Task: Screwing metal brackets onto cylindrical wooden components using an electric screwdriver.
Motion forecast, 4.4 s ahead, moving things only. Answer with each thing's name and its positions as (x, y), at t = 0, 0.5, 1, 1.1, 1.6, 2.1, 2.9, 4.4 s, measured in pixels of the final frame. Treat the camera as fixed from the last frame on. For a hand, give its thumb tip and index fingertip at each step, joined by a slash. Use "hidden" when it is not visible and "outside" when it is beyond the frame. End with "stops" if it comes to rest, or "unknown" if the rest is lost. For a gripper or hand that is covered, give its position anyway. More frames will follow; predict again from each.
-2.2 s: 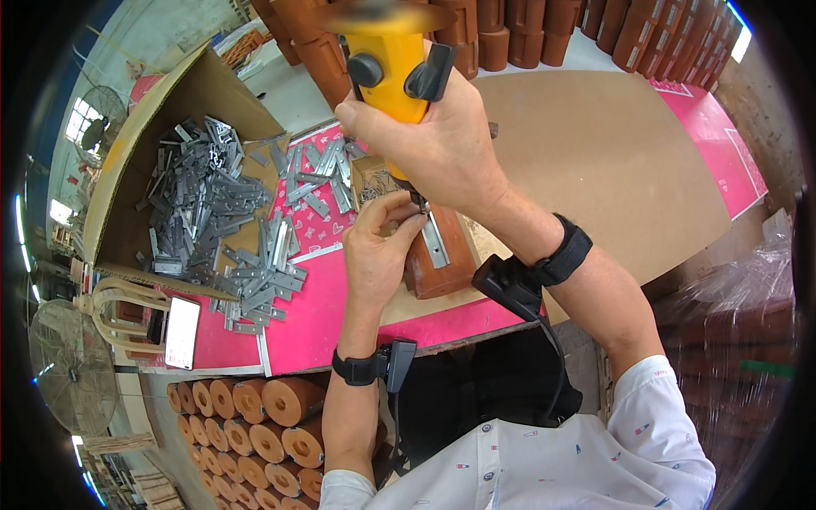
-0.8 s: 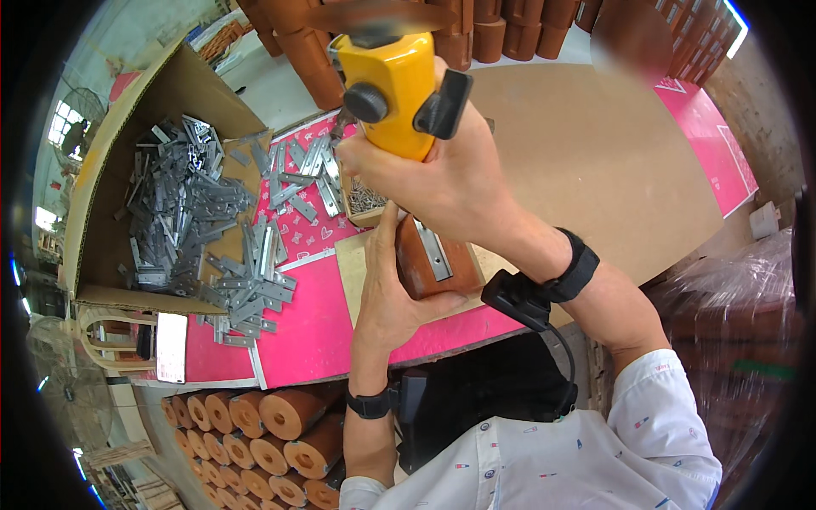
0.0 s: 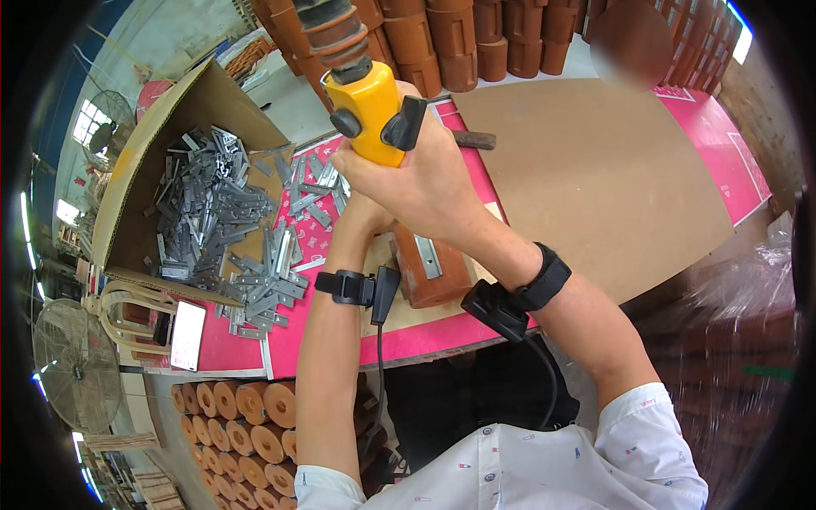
yellow electric screwdriver: (372, 117) (373, 116) (373, 115) (372, 115) (387, 110) (412, 103) (403, 117) (384, 127)
small metal screw: hidden hidden hidden hidden (371, 228) (399, 258) (425, 257) hidden
left hand: (402, 152)/(399, 135) (403, 157)/(400, 141) (399, 163)/(396, 146) (395, 166)/(393, 149) (363, 229)/(361, 218) (400, 265)/(391, 246) (425, 266)/(413, 236) (434, 273)/(412, 236)
right hand: (339, 163)/(359, 105) (338, 162)/(357, 112) (343, 158)/(364, 93) (341, 158)/(363, 93) (345, 150)/(371, 90) (341, 134)/(361, 89) (335, 169)/(361, 121) (339, 182)/(362, 132)

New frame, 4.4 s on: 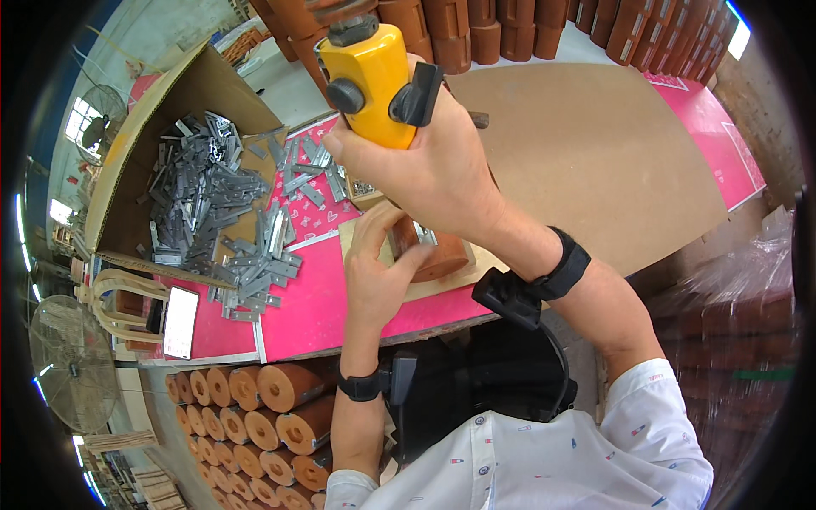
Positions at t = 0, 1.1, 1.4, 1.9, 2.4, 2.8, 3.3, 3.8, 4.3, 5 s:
yellow electric screwdriver: (376, 92) (381, 111) (375, 104) (506, 106) (520, 115) (488, 122) (508, 121) (506, 123) (488, 118) (494, 116)
brown wooden cylinder: (431, 245) (426, 244) (427, 242) (443, 230) (441, 227) (427, 234) stops
silver metal bracket: hidden hidden hidden hidden hidden hidden hidden hidden (383, 185) (410, 181)
left hand: (426, 248)/(405, 212) (451, 276)/(404, 202) (443, 272)/(401, 201) (449, 274)/(429, 183) (426, 271)/(407, 189) (422, 277)/(399, 195) (326, 198)/(316, 186) (306, 209)/(290, 201) (367, 172)/(368, 156) (406, 161)/(401, 152)
right hand: (331, 145)/(355, 98) (343, 165)/(355, 116) (337, 160)/(352, 108) (459, 153)/(473, 88) (477, 152)/(487, 93) (444, 161)/(453, 117) (459, 160)/(464, 117) (461, 163)/(466, 123) (440, 159)/(448, 123) (444, 155)/(452, 115)

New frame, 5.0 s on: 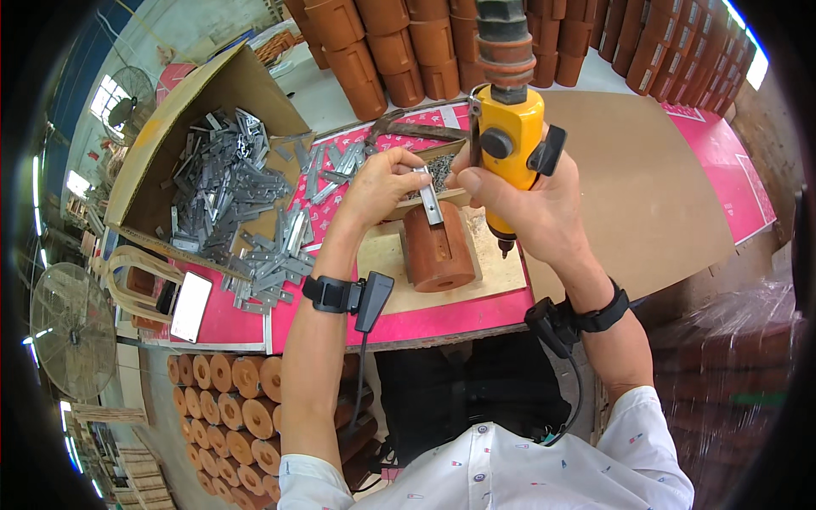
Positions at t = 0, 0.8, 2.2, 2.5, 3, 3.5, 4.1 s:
yellow electric screwdriver: (509, 143) (506, 138) (461, 71) (439, 72) stops
silver metal bracket: (428, 196) (441, 232) stops
left hand: (426, 176)/(422, 167) (435, 208)/(434, 204) (427, 225)/(421, 200) (435, 230)/(427, 196) stops
right hand: (461, 175)/(471, 139) (458, 174)/(468, 138) (406, 92)/(427, 75) (383, 96)/(404, 77) (384, 98)/(399, 82) (379, 105)/(401, 84) (383, 99)/(399, 82)

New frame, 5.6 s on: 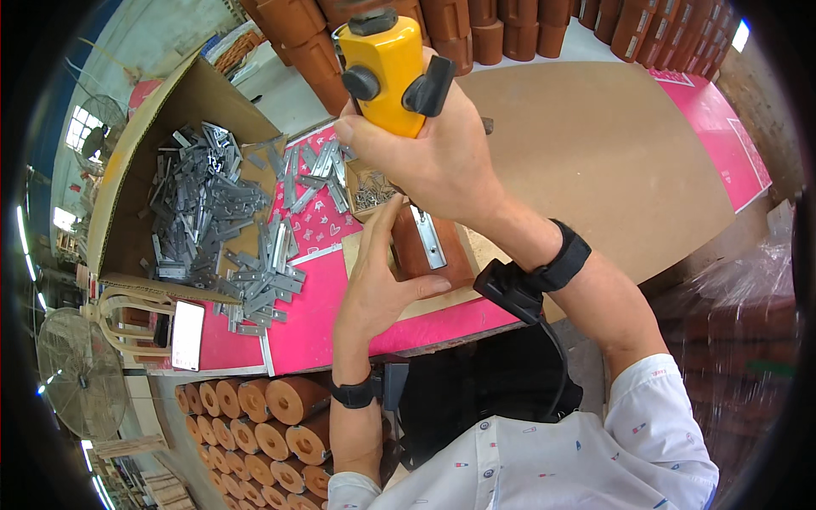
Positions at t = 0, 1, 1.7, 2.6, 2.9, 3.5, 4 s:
yellow electric screwdriver: (389, 87) (409, 92) (360, 103) (378, 105) (381, 98) (390, 84) (387, 103)
small metal screw: hidden hidden hidden hidden hidden (386, 248) (421, 251)
left hand: (446, 282)/(402, 200) (456, 303)/(394, 211) (451, 288)/(394, 212) (394, 173)/(395, 160) (385, 168)/(386, 158) (379, 254)/(381, 237) (419, 259)/(402, 220)
right hand: (343, 133)/(367, 65) (354, 146)/(373, 81) (325, 154)/(343, 85) (335, 157)/(357, 86) unknown

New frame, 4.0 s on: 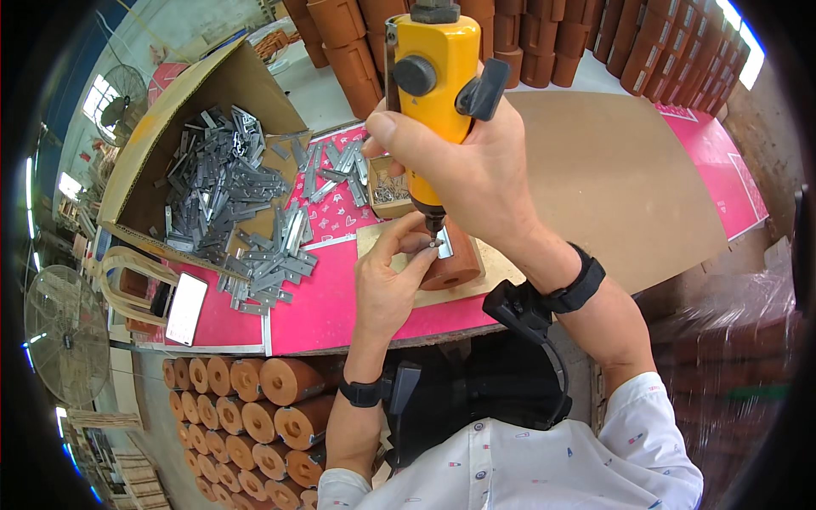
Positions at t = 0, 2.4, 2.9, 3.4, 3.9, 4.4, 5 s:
yellow electric screwdriver: (433, 97) (414, 119) (410, 126) (483, 108) (531, 172) (555, 189) (570, 139)
brown wooden cylinder: (445, 252) (442, 261) (438, 257) (436, 255) (439, 245) (382, 350) outside
silver metal bracket: (441, 238) (441, 238) (441, 238) (443, 237) (453, 235) (399, 330) hidden
left hand: (431, 251)/(419, 213) (461, 287)/(428, 222) (460, 284)/(422, 210) (439, 277)/(406, 207) (442, 285)/(439, 209) (396, 395)/(332, 318) outside
right hand: (374, 129)/(395, 101) (372, 169)/(390, 124) (372, 174)/(389, 133) (463, 167)/(478, 108) (513, 203)/(535, 149) (525, 206)/(532, 182) (548, 140)/(538, 131)

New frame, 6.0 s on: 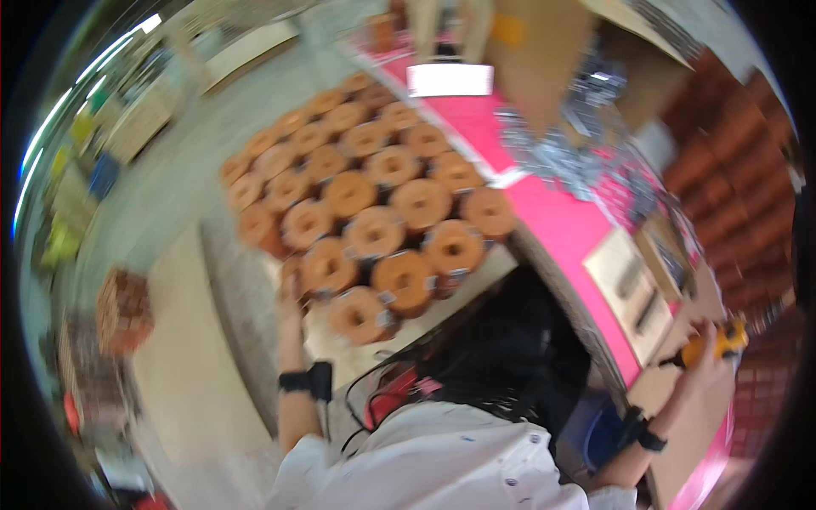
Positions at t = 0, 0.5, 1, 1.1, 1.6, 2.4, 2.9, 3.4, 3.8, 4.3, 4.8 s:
yellow electric screwdriver: (714, 344) (708, 338) (698, 295) (691, 259) (652, 159) (678, 188) (666, 177) (673, 182) (672, 182) (586, 125) (566, 167)
left hand: (283, 282)/(290, 281) (335, 238)/(336, 217) (587, 324)/(607, 290) (615, 316)/(635, 272) (646, 218)/(647, 190) (642, 227)/(642, 210) (627, 218)/(626, 201) (626, 217)/(628, 206) (622, 216)/(624, 208) (598, 206)/(602, 196) (551, 252)/(550, 243)
right hand: (708, 321)/(711, 315) (693, 323)/(707, 318) (697, 307)/(726, 296) (694, 287)/(724, 273) (668, 352)/(682, 340) (648, 384)/(657, 379) (653, 376)/(657, 372) (653, 383)/(658, 381) (643, 390)/(643, 388) (638, 396)/(642, 395) (639, 398)/(641, 395)

